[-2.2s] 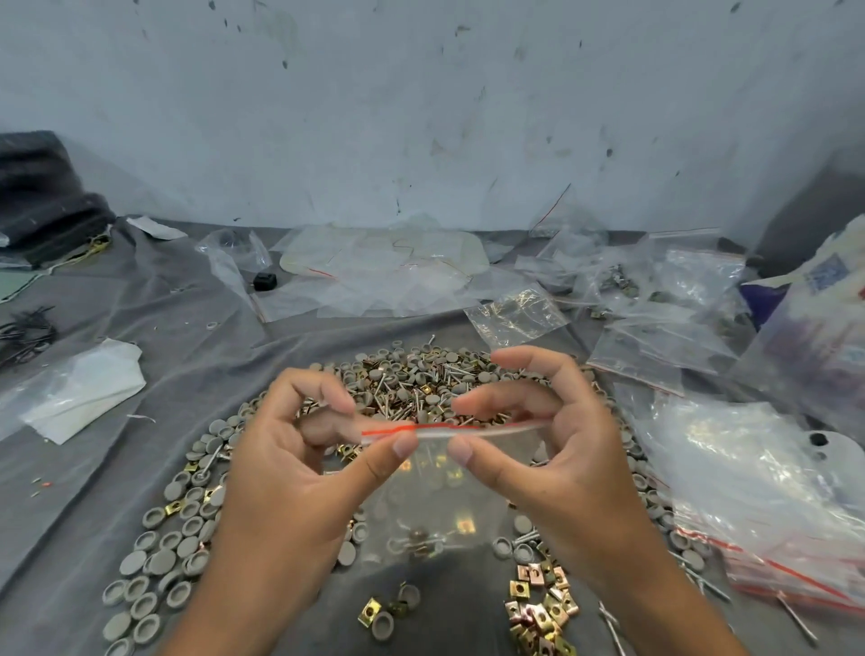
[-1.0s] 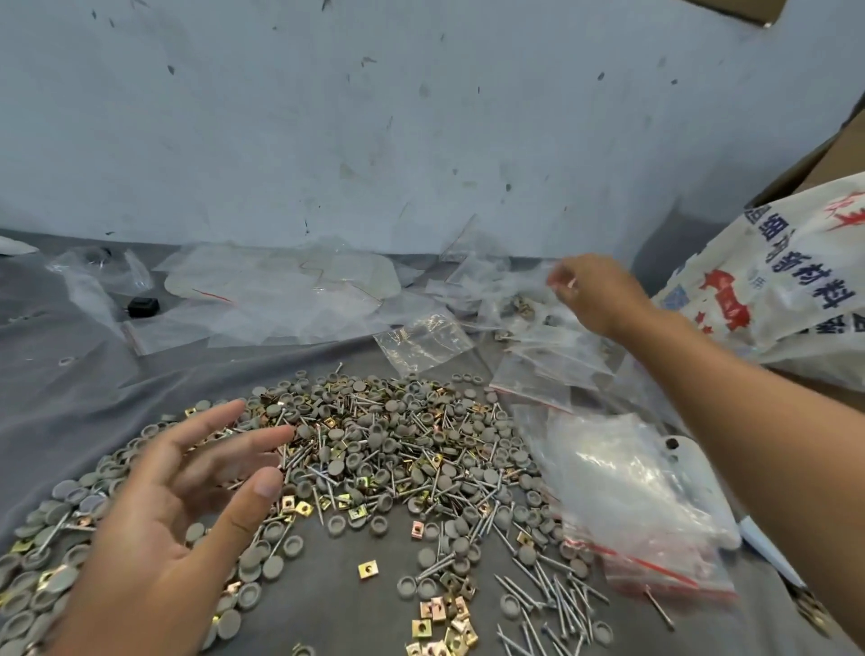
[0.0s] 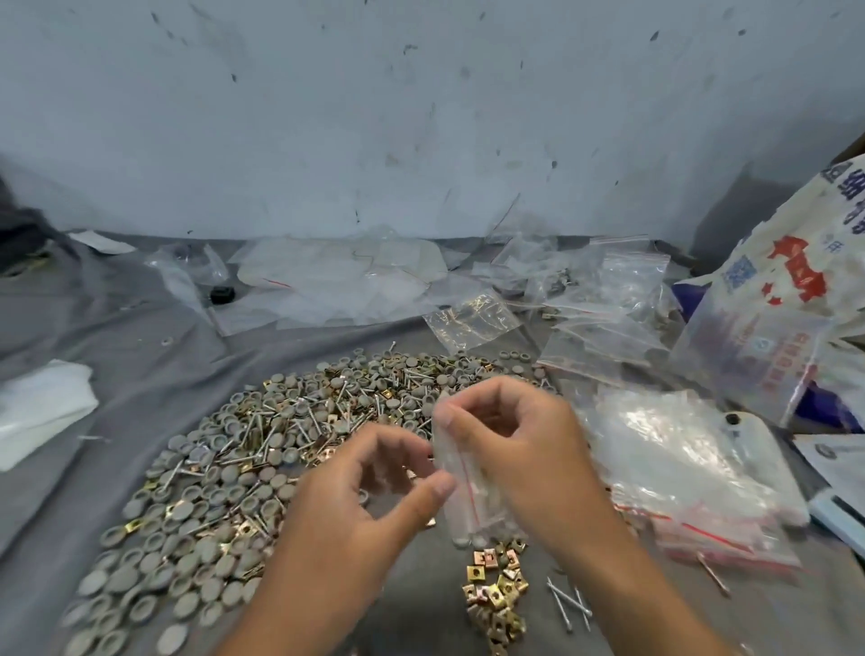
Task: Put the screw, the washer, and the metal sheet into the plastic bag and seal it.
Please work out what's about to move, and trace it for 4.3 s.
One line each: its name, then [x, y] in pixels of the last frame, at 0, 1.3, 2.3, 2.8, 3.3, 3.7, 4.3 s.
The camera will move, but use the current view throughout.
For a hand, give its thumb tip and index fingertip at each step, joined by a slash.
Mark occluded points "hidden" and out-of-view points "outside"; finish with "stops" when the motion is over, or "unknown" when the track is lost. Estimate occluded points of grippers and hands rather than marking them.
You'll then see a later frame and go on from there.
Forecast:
clear zip bag with red seal: [469, 476] [418, 472] [367, 444] [323, 428] [368, 446] [206, 411] [292, 455]
gray round washer: hidden [440, 556] [450, 541] [438, 479] [370, 455] hidden hidden
left hand: [456, 496]/[432, 455] [407, 490]/[402, 459] [327, 463]/[376, 439] [351, 457]/[332, 397] [385, 478]/[374, 415] [222, 437]/[192, 381] [309, 482]/[299, 421]
right hand: [436, 411]/[442, 417] [399, 458]/[408, 436] [441, 533]/[435, 519] [438, 483]/[434, 471] [394, 460]/[391, 446] [307, 544]/[289, 503] [337, 448]/[329, 431]

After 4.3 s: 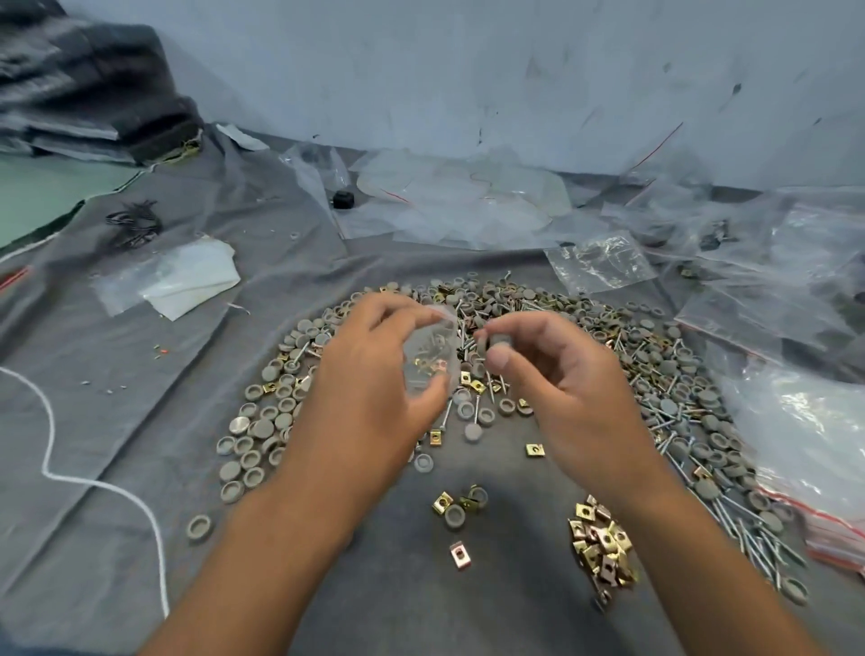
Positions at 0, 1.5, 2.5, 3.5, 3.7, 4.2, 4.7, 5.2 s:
clear zip bag with red seal: [431, 352] [479, 361] [427, 323] [425, 333] [458, 353] [424, 324] [403, 314] [408, 317]
silver screw: hidden hidden [480, 411] [480, 411] [480, 411] [480, 411] [484, 422] [486, 392]
left hand: [450, 379]/[450, 316] [500, 387]/[503, 326] [451, 351]/[438, 286] [447, 360]/[436, 295] [484, 379]/[476, 313] [450, 348]/[435, 284] [430, 337]/[412, 272] [436, 338]/[417, 272]
right hand: [488, 350]/[484, 331] [488, 355]/[490, 336] [503, 357]/[493, 348] [484, 354]/[483, 361] [501, 332]/[499, 328] [486, 404]/[494, 397] [483, 416]/[497, 416] [485, 391]/[493, 409]

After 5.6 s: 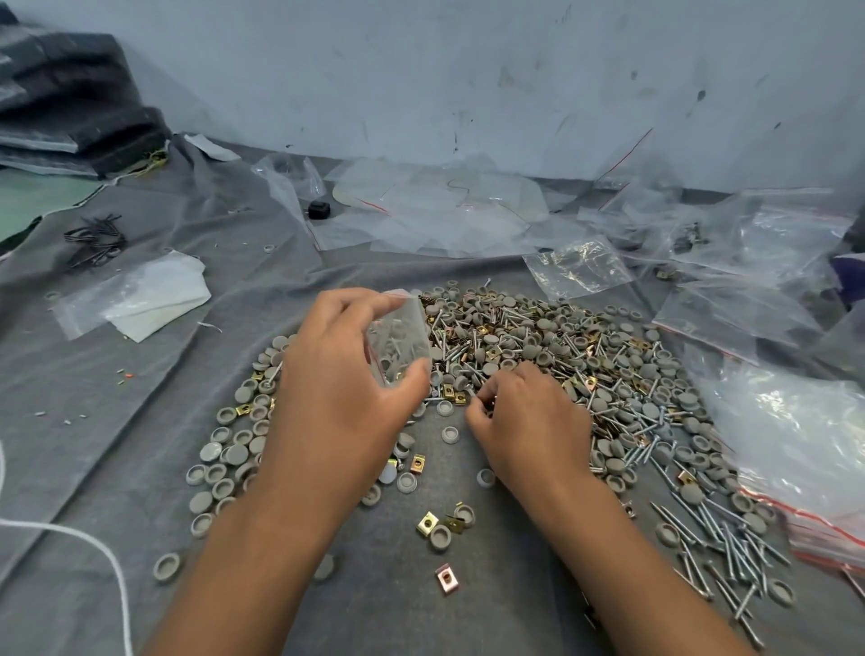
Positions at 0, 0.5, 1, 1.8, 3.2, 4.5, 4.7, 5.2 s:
clear zip bag with red seal: [399, 339] [438, 367] [423, 355] [419, 355] [452, 371] [475, 389] [474, 388] [489, 396]
silver screw: [459, 395] [442, 373] hidden hidden hidden hidden hidden hidden
brass sheet metal clip: hidden hidden hidden hidden hidden [570, 522] [562, 479] [525, 395]
left hand: [427, 361]/[408, 296] [465, 392]/[455, 323] [447, 379]/[434, 312] [450, 373]/[430, 309] [474, 401]/[469, 329] [501, 419]/[492, 345] [497, 419]/[489, 346] [513, 428]/[504, 354]
right hand: [476, 389]/[484, 395] [461, 370]/[457, 365] [482, 380]/[491, 369] [488, 384]/[496, 378] [528, 353]/[536, 350] [570, 516]/[558, 510] [562, 476]/[562, 485] [532, 401]/[542, 358]

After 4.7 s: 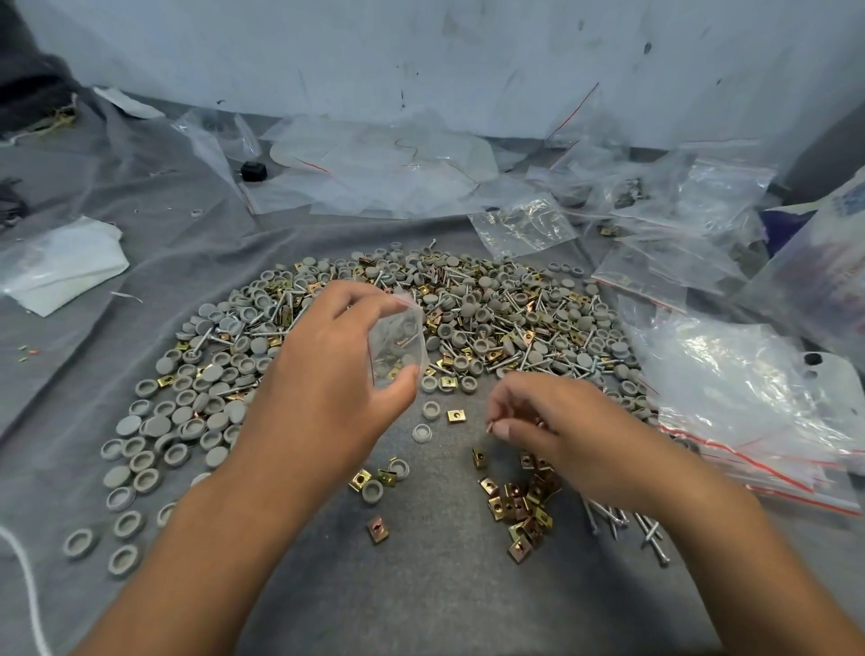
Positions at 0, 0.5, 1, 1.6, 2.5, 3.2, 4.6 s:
clear zip bag with red seal: [397, 342] [413, 349] [406, 349] stops
brass sheet metal clip: [491, 427] [440, 344] hidden hidden hidden hidden hidden
left hand: [420, 371]/[413, 299] [437, 380]/[428, 306] [431, 373]/[427, 307] stops
right hand: [491, 425]/[489, 433] [449, 350]/[455, 305] [419, 339]/[425, 320] [477, 445]/[460, 428] [462, 431]/[462, 406] [465, 425]/[471, 401] [428, 463]/[427, 453]

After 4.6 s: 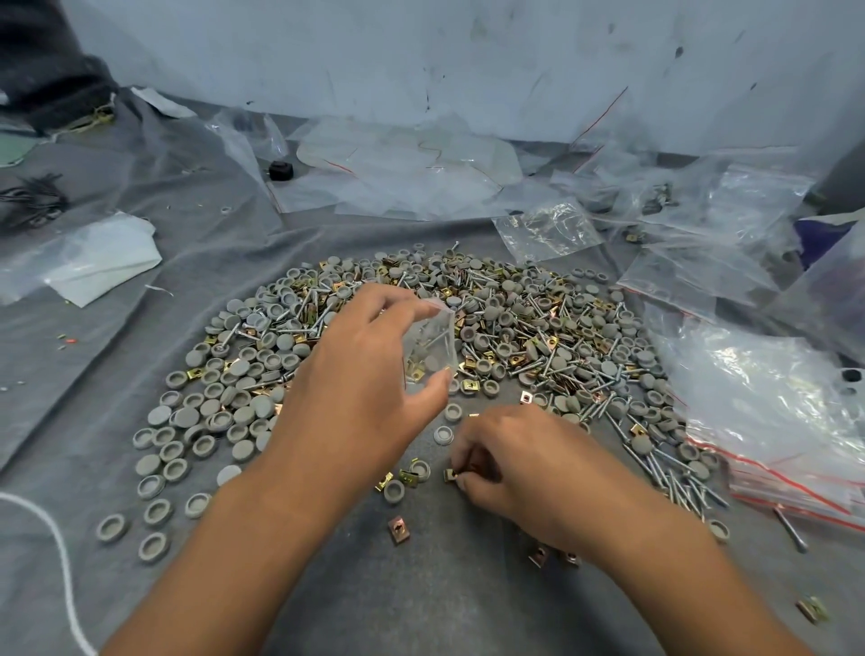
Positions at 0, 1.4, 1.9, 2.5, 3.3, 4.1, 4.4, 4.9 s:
clear zip bag with red seal: [428, 348] [478, 371] [466, 364] [454, 371] [502, 347] [488, 361] [482, 374] [483, 377]
left hand: [451, 373]/[443, 302] [472, 340]/[472, 317] [497, 328]/[456, 283] [489, 326]/[436, 282] [467, 307]/[411, 263] [482, 329]/[425, 286] [462, 317]/[405, 313] [475, 329]/[421, 306]
right hand: [450, 466]/[449, 455] [504, 311]/[497, 317] [501, 301]/[485, 318] [490, 315]/[477, 332] [528, 297]/[516, 298] [496, 314]/[487, 318] [483, 324]/[480, 317] [482, 326]/[477, 330]

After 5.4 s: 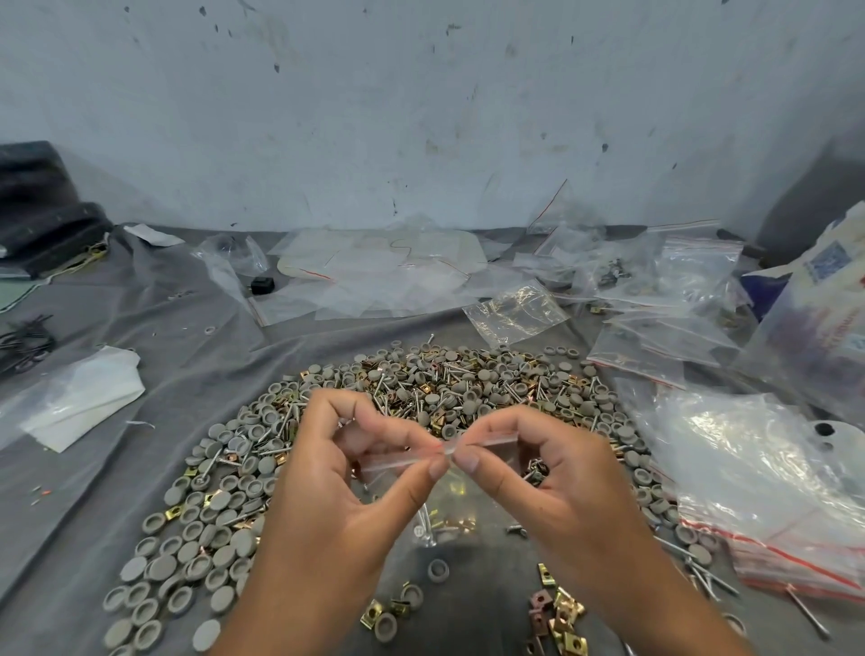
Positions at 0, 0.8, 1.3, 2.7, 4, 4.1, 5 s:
clear zip bag with red seal: [447, 496] [446, 503] [445, 504] [460, 463] [678, 279] stops
clear zip bag with red seal: hidden hidden hidden [742, 470] [742, 470] [742, 470] [445, 428]
left hand: [445, 468]/[385, 437] [440, 450]/[374, 426] [439, 456]/[367, 444] [406, 440]/[323, 434] [377, 425]/[362, 390] [376, 421]/[360, 389] [532, 511]/[495, 472]
right hand: [457, 449]/[453, 445] [472, 442]/[465, 438] [464, 446]/[460, 454] [520, 410]/[499, 405] [665, 304]/[667, 289] [672, 353]/[667, 340] [471, 407]/[453, 418]

